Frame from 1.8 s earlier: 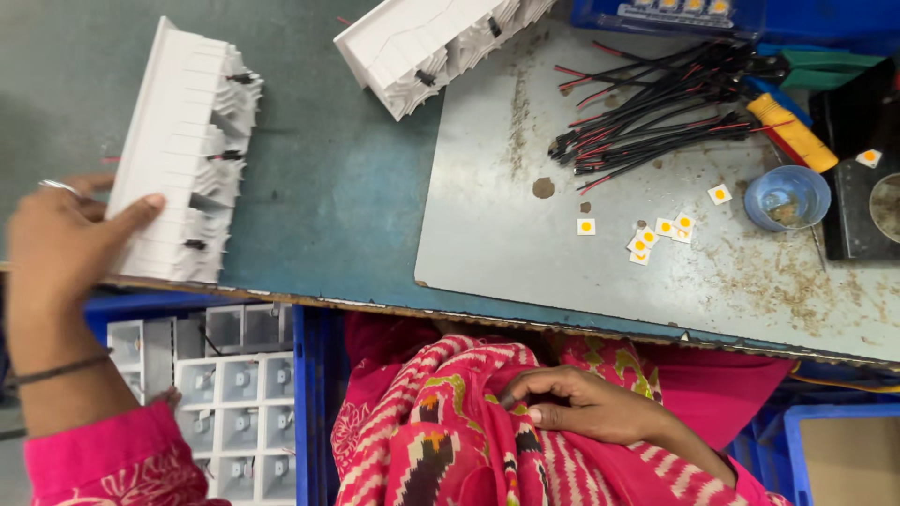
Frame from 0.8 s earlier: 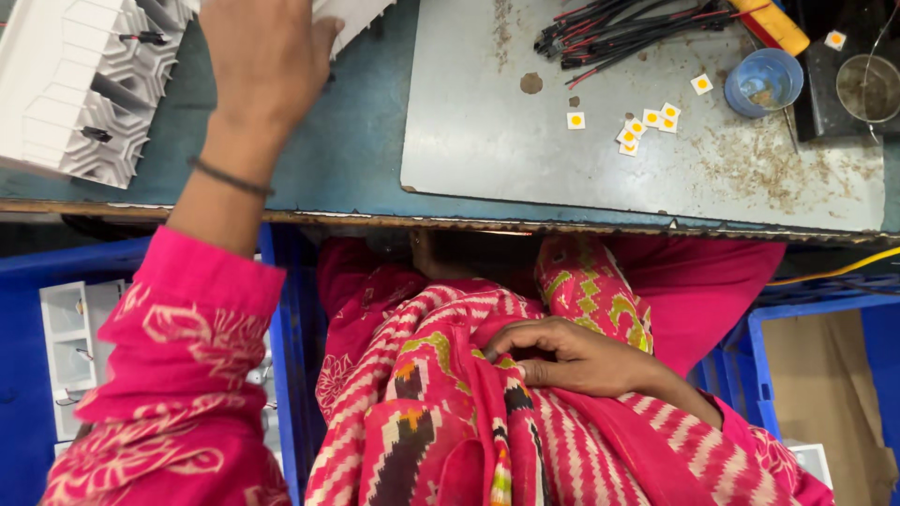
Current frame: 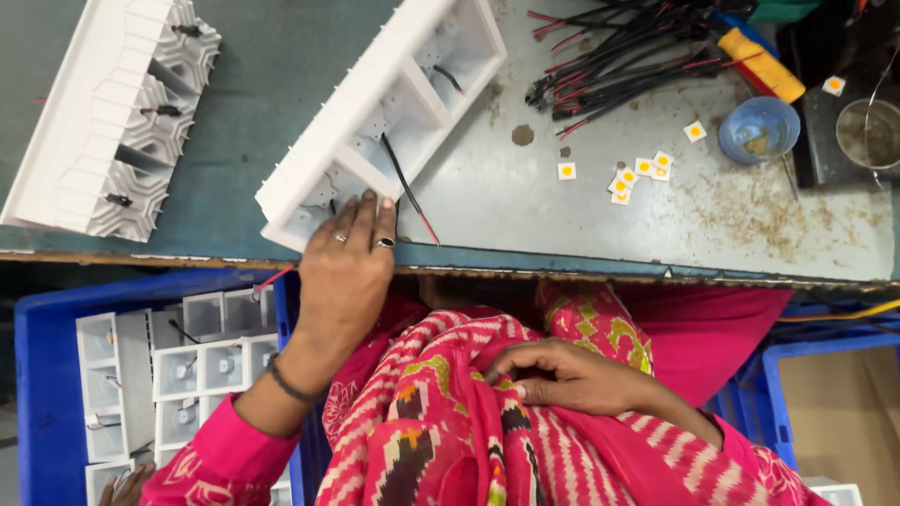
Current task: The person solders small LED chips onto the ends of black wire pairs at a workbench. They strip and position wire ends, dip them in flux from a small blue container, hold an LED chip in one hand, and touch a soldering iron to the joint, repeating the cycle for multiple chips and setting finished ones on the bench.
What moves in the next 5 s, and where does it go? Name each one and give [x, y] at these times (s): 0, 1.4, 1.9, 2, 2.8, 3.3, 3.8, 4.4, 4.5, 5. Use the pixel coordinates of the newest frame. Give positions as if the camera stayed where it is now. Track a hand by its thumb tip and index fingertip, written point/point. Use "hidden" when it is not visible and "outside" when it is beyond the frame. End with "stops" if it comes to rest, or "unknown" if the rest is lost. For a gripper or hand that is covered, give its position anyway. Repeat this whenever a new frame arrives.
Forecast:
white three-cell light housing: [387, 119] [383, 154] stops
small blue flux cup: [759, 132] [759, 132] [759, 132] [759, 132] [759, 132] [759, 132] [759, 132] [759, 132] [759, 132] [778, 129]
black wire pair with red lead: [447, 77] [493, 168] [496, 168] [495, 168] [487, 159] [487, 160] [489, 164] [493, 167] stops
left hand: [375, 239]/[379, 199] [532, 196]/[532, 191] [539, 204]/[535, 198] [541, 205]/[536, 198] [540, 201]/[537, 192] [536, 201]/[533, 194] [535, 204]/[534, 195] [538, 213]/[538, 207] [537, 215]/[537, 209] [532, 217]/[526, 215]
right hand: [516, 396]/[491, 384] [655, 359]/[626, 323] [571, 208]/[577, 177] [567, 204]/[580, 177] [573, 209]/[581, 192] [578, 208]/[574, 194] [576, 208]/[575, 196] [579, 203]/[581, 187] [566, 205]/[575, 192] [729, 168]/[802, 111]

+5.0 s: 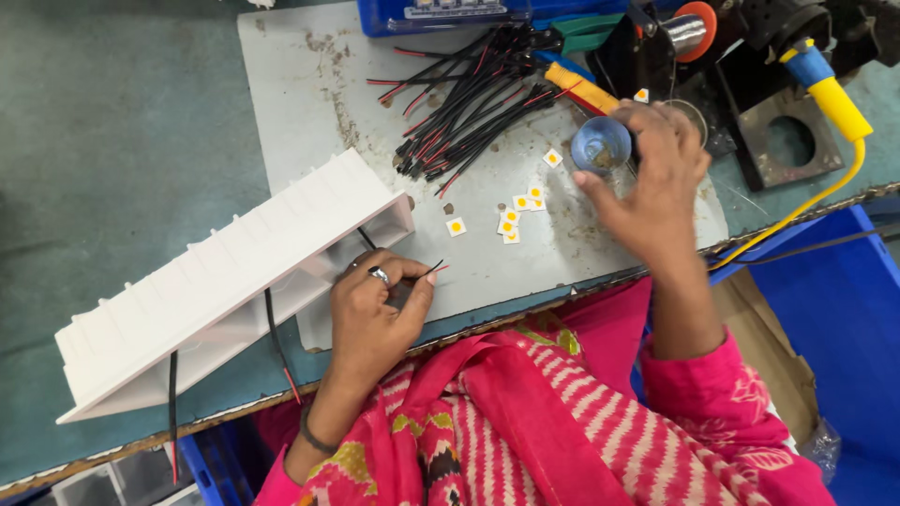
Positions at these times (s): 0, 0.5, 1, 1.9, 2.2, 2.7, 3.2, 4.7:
small blue flux cup: [600, 146] [593, 186] [599, 187] [458, 239] [458, 242] [460, 239] [457, 242] [474, 235]
right hand: [576, 180]/[612, 124] [588, 233]/[645, 142] [572, 222]/[648, 131] [457, 261]/[505, 201] [458, 261]/[507, 203] [462, 260]/[511, 194] [456, 261]/[508, 201] [473, 255]/[528, 190]

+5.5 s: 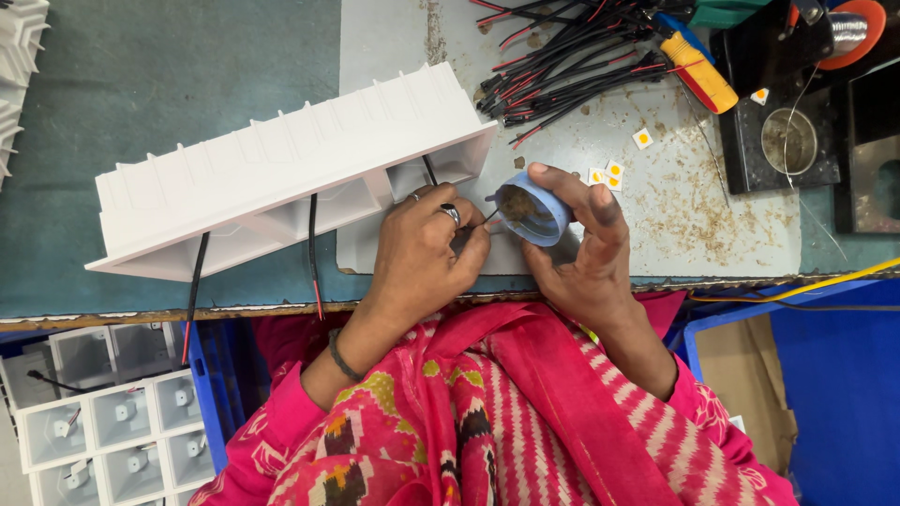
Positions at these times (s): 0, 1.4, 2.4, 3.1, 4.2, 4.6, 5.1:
small blue flux cup: [533, 211] [708, 210] stops
yellow and blue soldering iron: hidden hidden hidden hidden hidden [887, 258] [872, 248]
white and yellow LED chip: hidden [515, 196] [499, 228] stops
black wire pair with red lead: [435, 183] [428, 200] [443, 195] [442, 191] [446, 194] [443, 203] [446, 204]
left hand: [482, 228]/[469, 228] [472, 245]/[458, 244] [478, 247]/[470, 237] [473, 243]/[469, 231] [480, 252]/[486, 227] [478, 255]/[481, 239] [479, 252]/[483, 239]
right hand: [520, 229]/[599, 189] [527, 201]/[533, 146] [509, 231]/[530, 180] [773, 256]/[792, 249] unknown

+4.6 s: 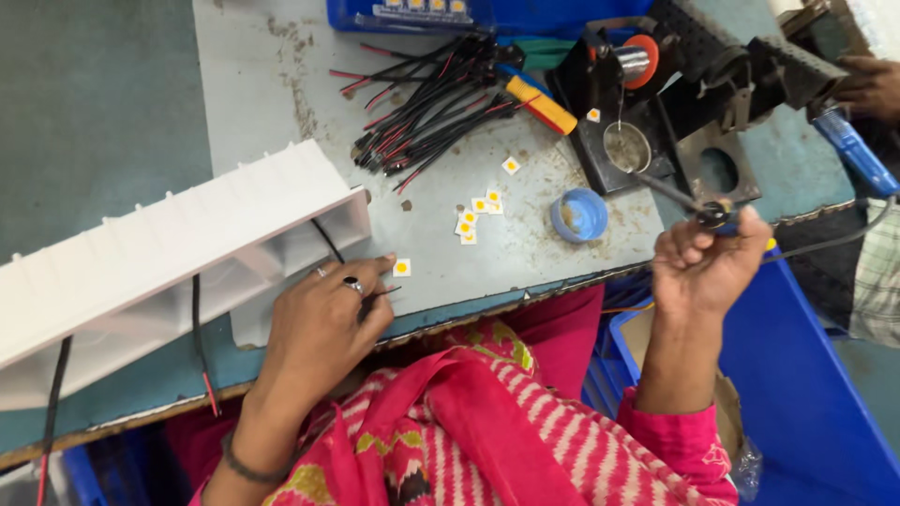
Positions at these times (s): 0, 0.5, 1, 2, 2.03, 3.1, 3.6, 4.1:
yellow and blue soldering iron: [721, 221] [703, 214] [612, 255] [535, 269] [534, 269] [596, 248] [737, 192] [724, 209]
left hand: [381, 296]/[381, 280] [382, 292]/[383, 279] [384, 286]/[388, 267] [396, 283]/[393, 271] [396, 282]/[393, 271] [395, 283]/[390, 272] stops
right hand: [752, 212]/[721, 220] [729, 205]/[694, 211] [599, 252]/[607, 238] [506, 264]/[516, 252] [506, 266]/[515, 253] [562, 246]/[570, 229] [748, 178]/[750, 185] [743, 203]/[723, 198]

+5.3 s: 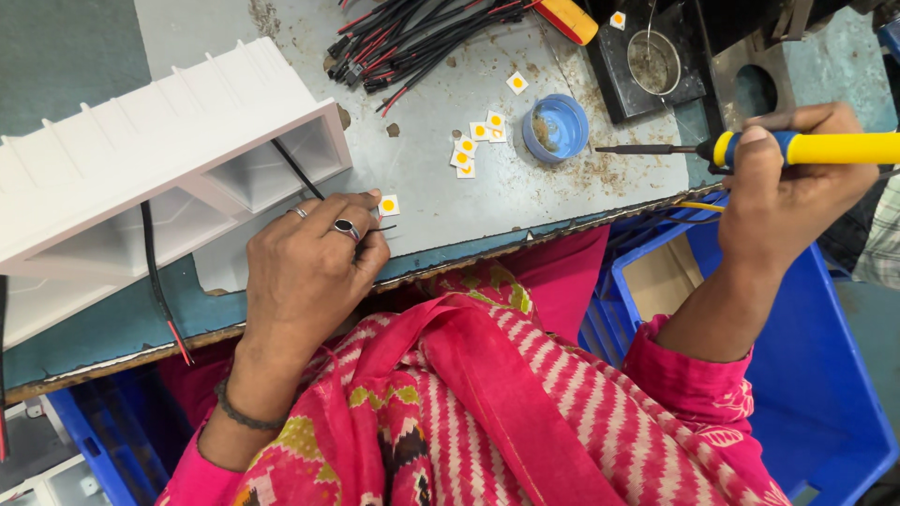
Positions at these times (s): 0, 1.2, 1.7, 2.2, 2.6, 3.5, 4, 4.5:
yellow and blue soldering iron: [766, 148] [823, 153] [731, 165] [563, 220] [565, 217] [585, 208] [498, 159] [448, 174]
white and yellow LED chip: [388, 205] [388, 205] [388, 205] [388, 205] [388, 205] [388, 205] [388, 205] [387, 226]
black wire pair with red lead: [312, 188] [312, 188] [311, 191] [323, 186] [325, 185] [325, 182] [319, 167] [316, 157]
left hand: [374, 229]/[365, 227] [374, 226]/[365, 227] [377, 244]/[366, 239] [391, 241]/[379, 228] [389, 241]/[380, 224] [389, 238]/[381, 224] [386, 232]/[375, 221] [382, 216]/[375, 207]
right hand: [761, 132]/[762, 140] [829, 144]/[819, 137] [739, 161]/[734, 152] [534, 214]/[555, 201] [531, 213]/[551, 196] [560, 205]/[579, 188] [476, 181]/[482, 148] [414, 219]/[423, 179]

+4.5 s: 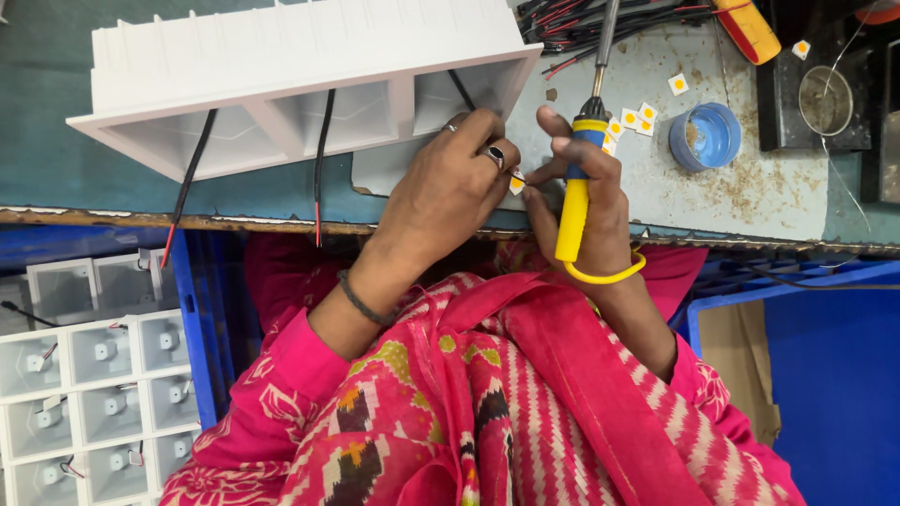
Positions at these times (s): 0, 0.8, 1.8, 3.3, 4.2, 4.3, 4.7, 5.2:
yellow and blue soldering iron: [585, 152] [581, 151] [595, 153] [696, 218] [671, 217] [667, 217] outside outside
black wire pair with red lead: [470, 104] [470, 113] [475, 126] [480, 116] [475, 114] [475, 115] [463, 117] [445, 139]
left hand: [506, 176]/[505, 165] [504, 199]/[502, 187] [496, 193]/[499, 178] [497, 189]/[494, 182] [494, 190]/[484, 188] [493, 191]/[483, 187] [484, 197]/[480, 189] [460, 197]/[466, 188]
right hand: [531, 189]/[566, 147] [528, 182]/[563, 144] [537, 182]/[577, 141] [680, 204]/[681, 198] [643, 204]/[652, 204] [645, 206]/[651, 204] outside outside

